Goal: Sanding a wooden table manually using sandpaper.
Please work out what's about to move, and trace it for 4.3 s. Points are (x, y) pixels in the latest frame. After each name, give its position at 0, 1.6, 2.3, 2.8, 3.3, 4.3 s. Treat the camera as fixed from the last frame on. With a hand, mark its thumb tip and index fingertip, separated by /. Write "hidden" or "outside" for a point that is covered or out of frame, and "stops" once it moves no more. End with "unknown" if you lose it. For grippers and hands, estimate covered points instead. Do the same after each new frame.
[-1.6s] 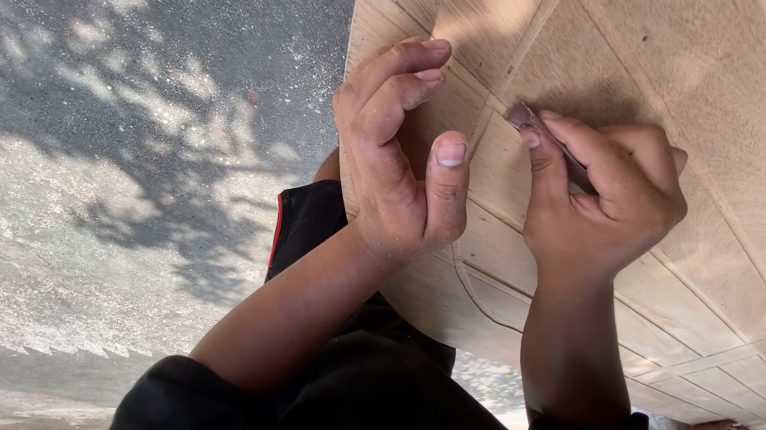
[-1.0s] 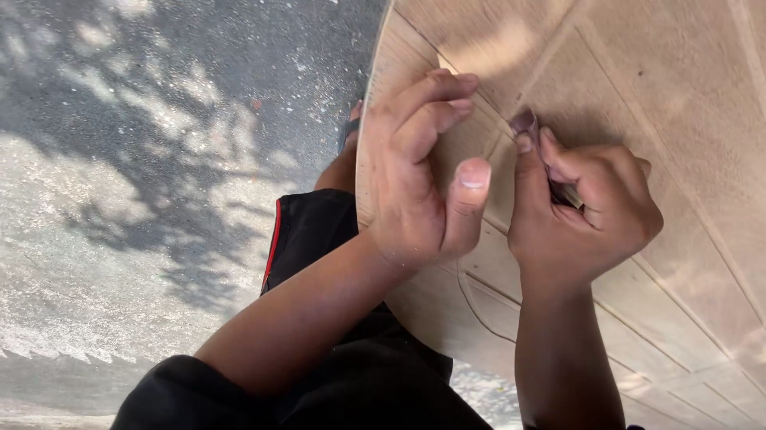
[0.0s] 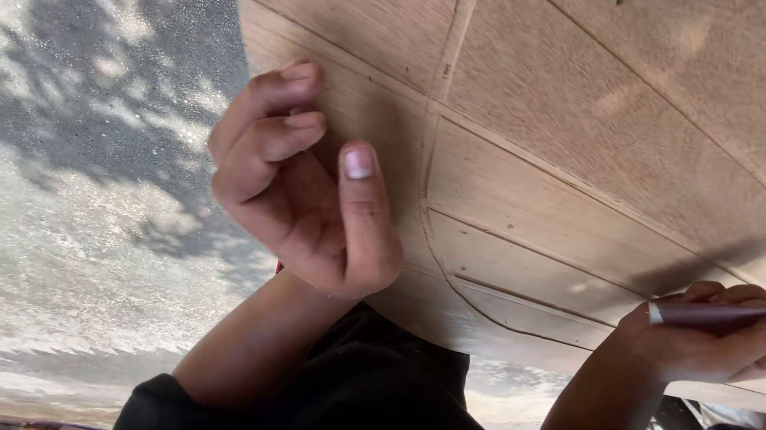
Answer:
folded reddish-brown sandpaper: (709, 314) (687, 272) (667, 279) (691, 292) (669, 295) (639, 268)
left hand: (354, 147)/(304, 135) (579, 211)/(552, 164) (559, 204)/(585, 163) (621, 193)/(642, 120) (607, 183)/(640, 137) (585, 229)/(604, 222)
right hand: outside (751, 277)/(718, 273) (728, 284)/(696, 280) (756, 299)/(714, 287) (728, 299)/(694, 297) (698, 286)/(664, 269)

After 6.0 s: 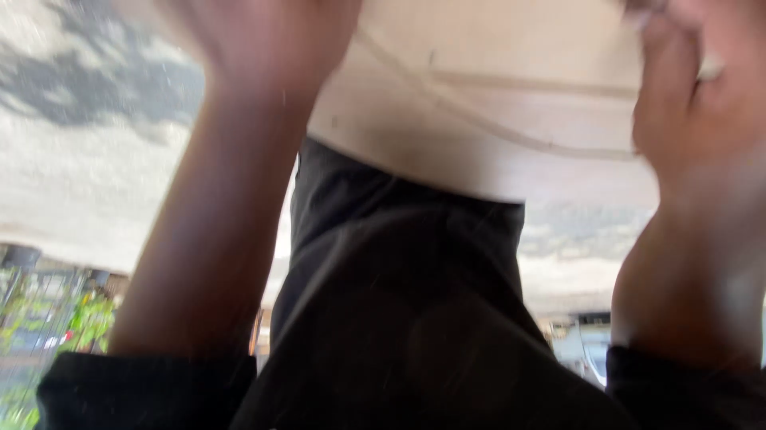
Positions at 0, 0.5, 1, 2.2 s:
folded reddish-brown sandpaper: (644, 10) (551, 66) (462, 83) (482, 110)
right hand: (664, 15)/outside (565, 56)/(541, 58) (477, 64)/(454, 77) (482, 96)/(471, 99)

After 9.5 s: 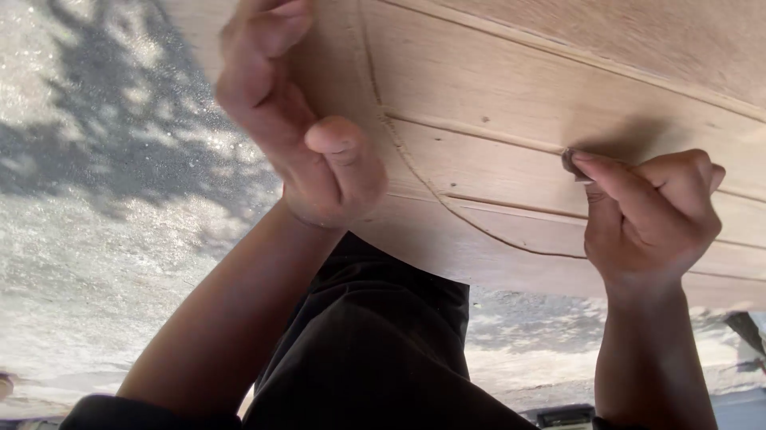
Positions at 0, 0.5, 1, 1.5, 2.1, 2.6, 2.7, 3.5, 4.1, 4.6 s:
folded reddish-brown sandpaper: (577, 166) (672, 250) (649, 228) (664, 229) (692, 276) (502, 275) (488, 221) (618, 198) outside outside
left hand: (327, 124)/(285, 13) (424, 127)/(444, 21) (546, 141)/(557, 120) (557, 148)/(528, 122) (511, 232)/(498, 204) (519, 287)/(504, 269) (498, 240)/(484, 216) (613, 181)/(630, 181) outside outside
right hand: (580, 153)/(588, 154) (706, 242)/(673, 239) (703, 232)/(656, 223) (723, 238)/(685, 221) (743, 260)/(729, 255) (616, 265)/(631, 246) (684, 267)/(702, 252) outside outside outside

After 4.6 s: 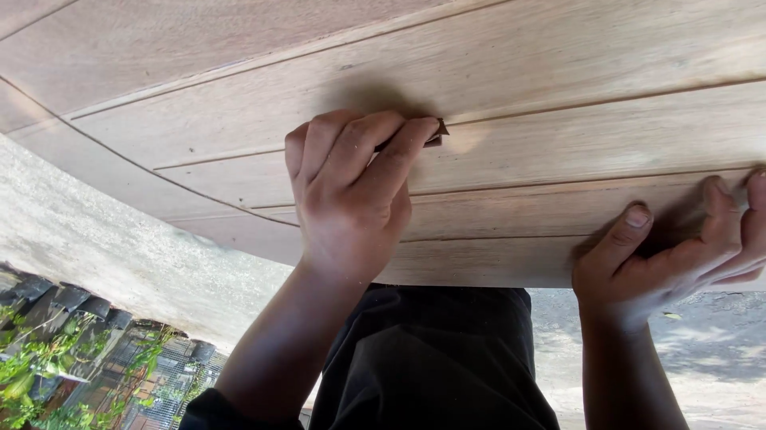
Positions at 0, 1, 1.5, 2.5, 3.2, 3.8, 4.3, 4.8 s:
folded reddish-brown sandpaper: (429, 135) (403, 126) (459, 97) (434, 132) (488, 130) (378, 141) (439, 139) (431, 133)
left hand: (412, 132)/(422, 121) (398, 125)/(406, 124) (437, 105)/(450, 96) (408, 126)/(422, 127) (464, 128)/(475, 118) (385, 132)/(386, 130) (422, 115)/(443, 108) (426, 117)/(440, 115)
right hand: (645, 210)/(705, 181) (667, 210)/(733, 180) (691, 210)/(764, 178) (658, 213)/(717, 183) (663, 219)/(721, 186) (658, 210)/(717, 181) (664, 208)/(725, 183) (668, 212)/(731, 188)

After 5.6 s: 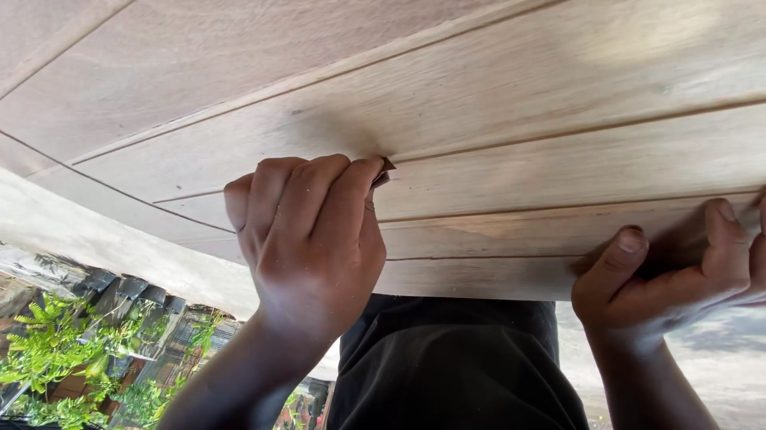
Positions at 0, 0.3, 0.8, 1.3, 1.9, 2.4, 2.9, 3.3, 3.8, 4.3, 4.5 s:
folded reddish-brown sandpaper: (381, 173) (377, 170) (346, 176) (330, 177) (247, 213) (372, 224) (370, 212) (374, 210) (416, 191) (449, 187) (449, 188)
left hand: (357, 166)/(368, 166) (354, 163)/(365, 163) (336, 160)/(348, 163) (321, 160)/(334, 168) (263, 205)/(244, 204) (376, 211)/(370, 218) (361, 203)/(365, 201) (371, 202)/(371, 196) (418, 182)/(413, 188) (443, 173)/(443, 182) (441, 179)/(438, 188)
right hand: (640, 237)/(709, 205) (636, 229)/(708, 197) (634, 221)/(701, 187) (654, 215)/(723, 182) outside (758, 256)/outside outside (749, 220)/(755, 196) (738, 204)/(717, 199) (709, 204)/(761, 175) (703, 209)/outside

